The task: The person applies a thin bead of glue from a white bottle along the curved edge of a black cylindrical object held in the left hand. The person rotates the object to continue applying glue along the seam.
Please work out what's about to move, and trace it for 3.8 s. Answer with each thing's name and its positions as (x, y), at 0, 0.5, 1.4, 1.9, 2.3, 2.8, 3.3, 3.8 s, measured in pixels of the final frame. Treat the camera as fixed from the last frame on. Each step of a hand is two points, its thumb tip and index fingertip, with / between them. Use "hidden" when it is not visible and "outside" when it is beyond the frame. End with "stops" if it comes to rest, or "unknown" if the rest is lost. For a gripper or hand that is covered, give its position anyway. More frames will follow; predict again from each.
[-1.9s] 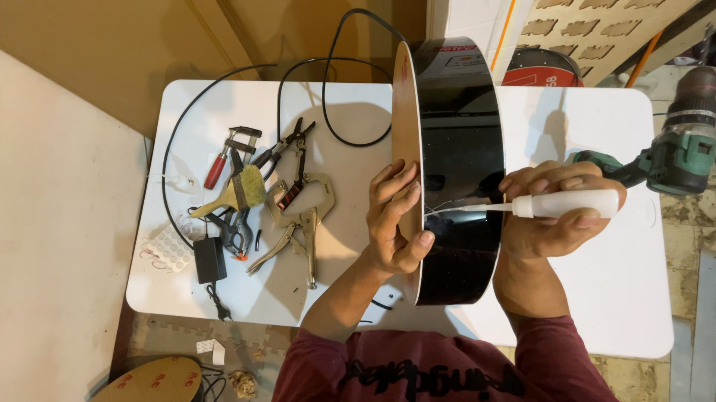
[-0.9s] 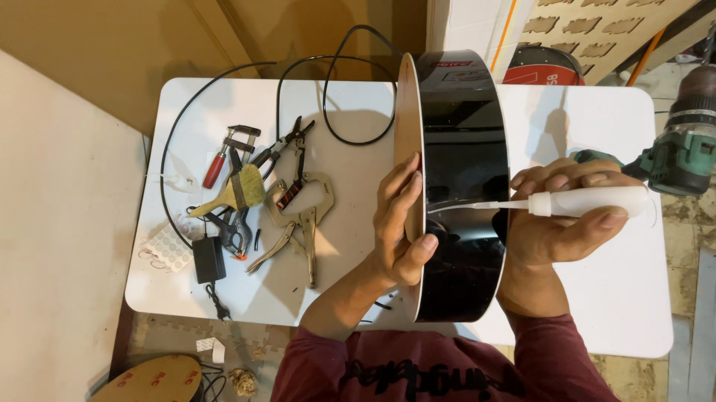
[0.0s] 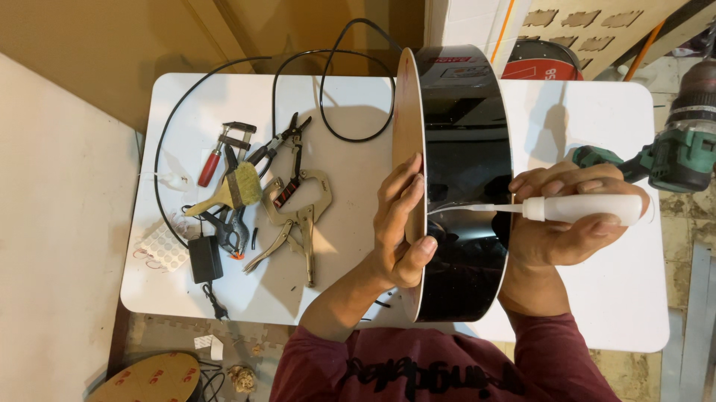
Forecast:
right hand: (614, 221)/(592, 194) (617, 224)/(593, 195) (615, 223)/(588, 195) (613, 222)/(589, 192) (616, 205)/(585, 180) (612, 225)/(587, 198) stops

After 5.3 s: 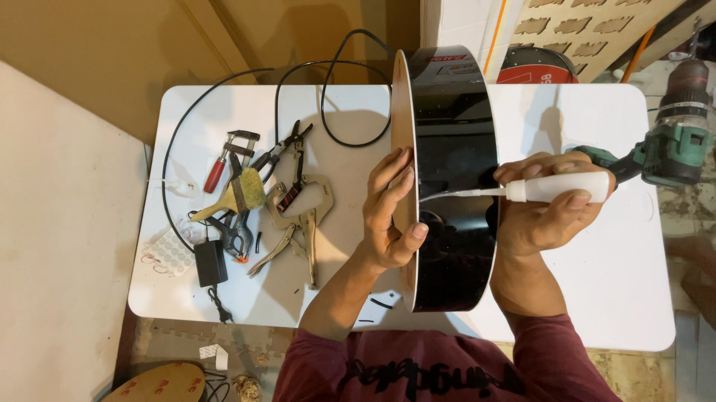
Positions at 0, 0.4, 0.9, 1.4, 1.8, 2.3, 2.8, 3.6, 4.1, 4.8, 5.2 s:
black cylindrical housing with white rim: (447, 179) (447, 178) (451, 178) (451, 189) stops
white glue bottle with thin nozzle: (558, 189) (560, 191) (569, 205) (568, 199) (567, 199) (566, 202) (567, 201) (564, 197) (564, 204) (563, 202) (563, 197)
left hand: (421, 225)/(413, 174) (420, 224)/(413, 173) (426, 228)/(412, 170) (424, 223)/(413, 161) (424, 223)/(414, 163) (424, 224)/(415, 163) (423, 226)/(416, 166) (425, 228)/(416, 168) (423, 228)/(415, 160) stops
right hand: (581, 193)/(561, 171) (583, 198)/(560, 175) (596, 216)/(572, 189) (595, 210)/(575, 181) (591, 210)/(573, 184) (592, 211)/(573, 185) (593, 211)/(572, 185) (590, 203)/(566, 179) (591, 217)/(568, 189) (590, 212)/(569, 185) (588, 205)/(564, 182)

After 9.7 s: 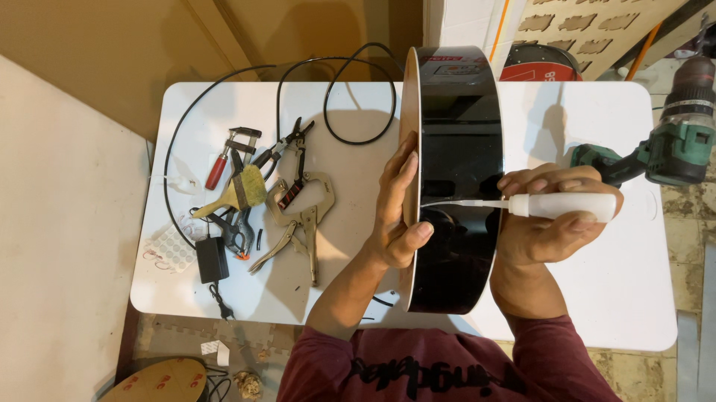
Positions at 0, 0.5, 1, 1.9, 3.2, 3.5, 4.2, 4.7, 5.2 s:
white glue bottle with thin nozzle: (563, 207) (574, 204) (565, 230) (556, 231) (557, 210) (557, 211) (556, 218) (553, 211) (553, 208)
left hand: (426, 223)/(416, 156) (433, 246)/(419, 188) (428, 241)/(417, 188) (424, 241)/(414, 189) (422, 245)/(412, 193) (423, 247)/(413, 196) (415, 243)/(409, 179) (419, 230)/(409, 173) (419, 230)/(409, 174)
right hand: (589, 217)/(567, 190) (600, 216)/(578, 186) (589, 246)/(574, 214) (577, 243)/(569, 216) (578, 219)/(568, 194) (578, 221)/(567, 197) (578, 226)/(566, 201) (574, 218)/(566, 196) (575, 216)/(567, 194)

